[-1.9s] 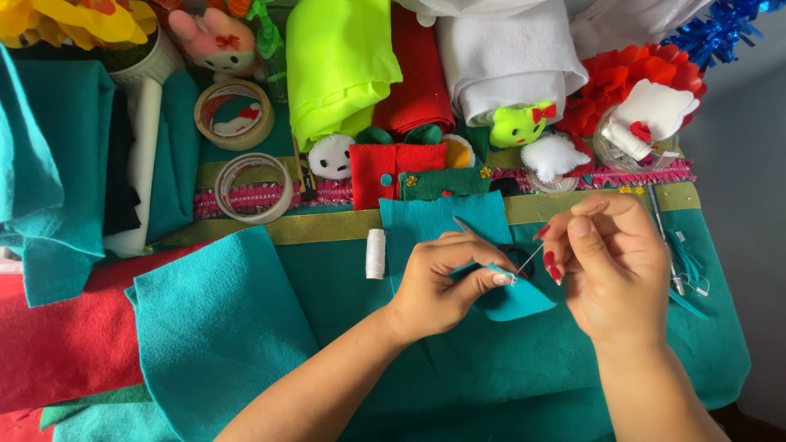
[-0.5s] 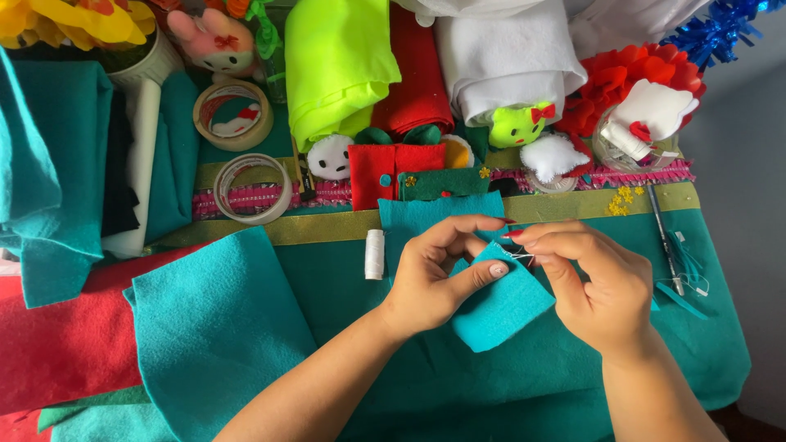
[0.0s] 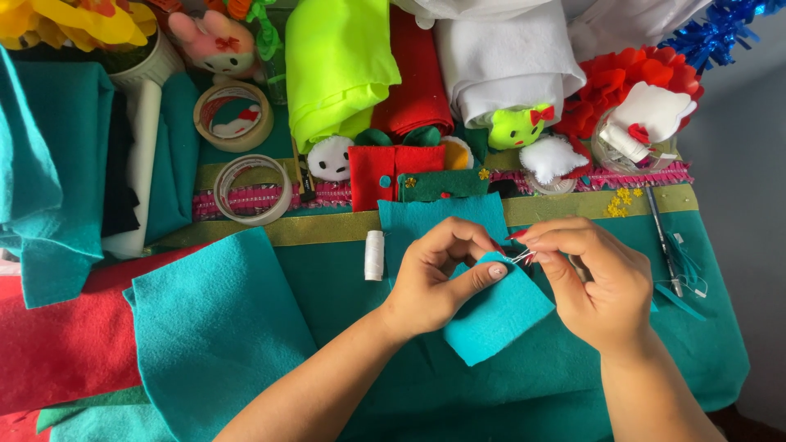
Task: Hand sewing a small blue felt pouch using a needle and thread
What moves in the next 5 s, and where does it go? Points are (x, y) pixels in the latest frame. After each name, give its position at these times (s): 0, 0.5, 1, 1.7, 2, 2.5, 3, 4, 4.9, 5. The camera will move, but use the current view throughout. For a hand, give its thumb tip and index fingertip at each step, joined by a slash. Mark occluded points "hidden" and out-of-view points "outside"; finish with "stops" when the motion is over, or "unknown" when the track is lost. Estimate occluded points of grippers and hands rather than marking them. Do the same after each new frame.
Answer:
sewing needle with white thread: (524, 255) (515, 256) (517, 248) (508, 254) (504, 255) (508, 258) (517, 257) (533, 247) (705, 256) (710, 258)
left hand: (501, 270)/(492, 250) (495, 262)/(493, 238) (493, 262)/(491, 236) (494, 266)/(491, 240) (490, 261)/(489, 240) (486, 252)/(476, 244) (507, 269)/(483, 240) (504, 269)/(484, 235) (497, 264)/(486, 236) (491, 258)/(485, 234)
right hand: (540, 247)/(533, 247) (535, 248)/(523, 248) (539, 239)/(529, 237) (533, 243)/(516, 243) (523, 255)/(512, 250) (523, 256)/(518, 255) (525, 244)/(506, 244) (573, 243)/(559, 241) (682, 250)/(666, 246) (688, 254)/(672, 246)

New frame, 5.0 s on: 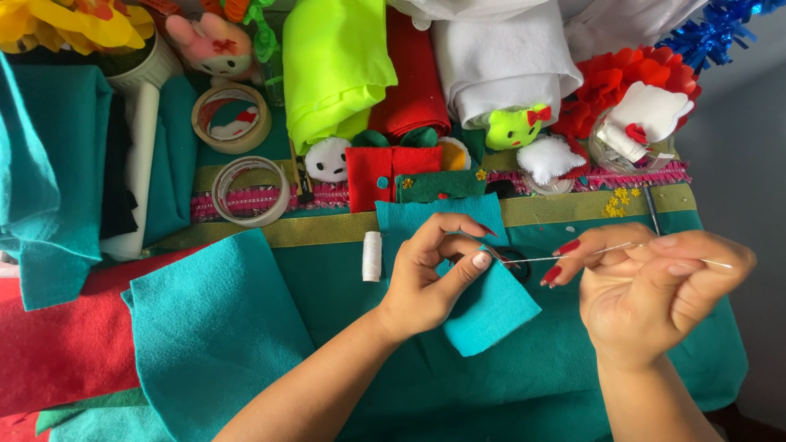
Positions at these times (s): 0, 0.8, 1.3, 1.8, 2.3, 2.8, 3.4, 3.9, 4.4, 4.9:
small blue felt pouch: (490, 306) (489, 295) (499, 265) (497, 261) (498, 259) (504, 261) (508, 262) (514, 271) (515, 308) (519, 315)
sewing needle with white thread: (704, 259) (705, 279) (510, 290) (485, 306) (489, 282) (493, 278) (500, 275) (505, 266) (521, 288) (537, 289)
left hand: (487, 259)/(481, 235) (479, 254)/(480, 253) (493, 263)/(481, 231) (485, 259)/(481, 248) (487, 271)/(491, 256) (488, 277)/(495, 260) (485, 274)/(498, 264) (488, 282)/(502, 274) (500, 292)/(509, 289) (502, 297)/(515, 294)
right hand: (681, 255)/(666, 247) (699, 276)/(687, 264) (531, 290)/(519, 283) (492, 310)/(477, 318) (496, 289)/(492, 298) (498, 287)/(493, 296) (503, 287)/(516, 289) (518, 292)/(559, 300) (534, 277)/(529, 273) (574, 259)/(566, 255)

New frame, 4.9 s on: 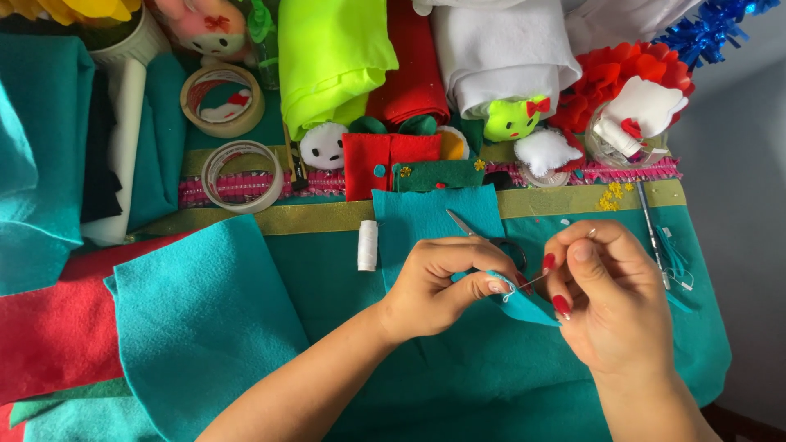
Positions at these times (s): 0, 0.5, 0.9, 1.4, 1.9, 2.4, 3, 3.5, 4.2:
small blue felt pouch: (522, 303) (497, 310) (491, 319) (489, 318) (490, 318) (489, 316) (489, 311) (485, 305) (481, 303)
sewing needle with white thread: (537, 279) (533, 265) (528, 271) (545, 265) (520, 276) (516, 273) (520, 275) (545, 287) (634, 301)
left hand: (505, 284)/(517, 282) (503, 278)/(510, 276) (504, 282)/(514, 281) (502, 283)/(514, 280) (502, 280)/(512, 275) (500, 275)/(510, 270) (497, 266)/(508, 269) (491, 259)/(508, 263) (489, 260)/(507, 262)
right hand: (575, 248)/(567, 245) (558, 245)/(541, 245) (552, 254)/(536, 260) (562, 244)/(549, 253) (545, 260)/(530, 265) (537, 278)/(522, 274) (531, 287)/(519, 283) (582, 289)/(575, 305) (625, 289)/(666, 330)

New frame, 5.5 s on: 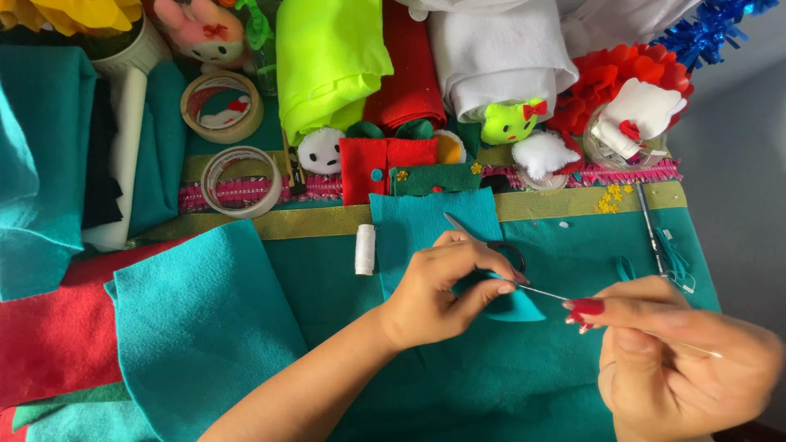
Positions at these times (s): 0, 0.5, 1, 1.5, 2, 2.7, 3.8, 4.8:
small blue felt pouch: (508, 302) (511, 267) (517, 263) (520, 263) (525, 263) (486, 238) (480, 238) (488, 226)
sewing needle with white thread: (690, 346) (511, 301) (504, 286) (505, 284) (508, 288) (478, 244) (477, 218) (491, 190)
left hand: (510, 286)/(511, 281) (502, 272)/(499, 248) (500, 278)/(497, 271) (494, 279)/(497, 272) (495, 285)/(504, 277) (469, 251)/(473, 247) (471, 223)/(473, 217) (467, 215)/(477, 208)
right hand: (633, 323)/(661, 316) (525, 294)/(513, 303) (511, 290)/(501, 293) (511, 291)/(504, 297) (513, 291)/(510, 309) (481, 259)/(512, 257) (481, 209)/(480, 210) (488, 189)/(485, 188)

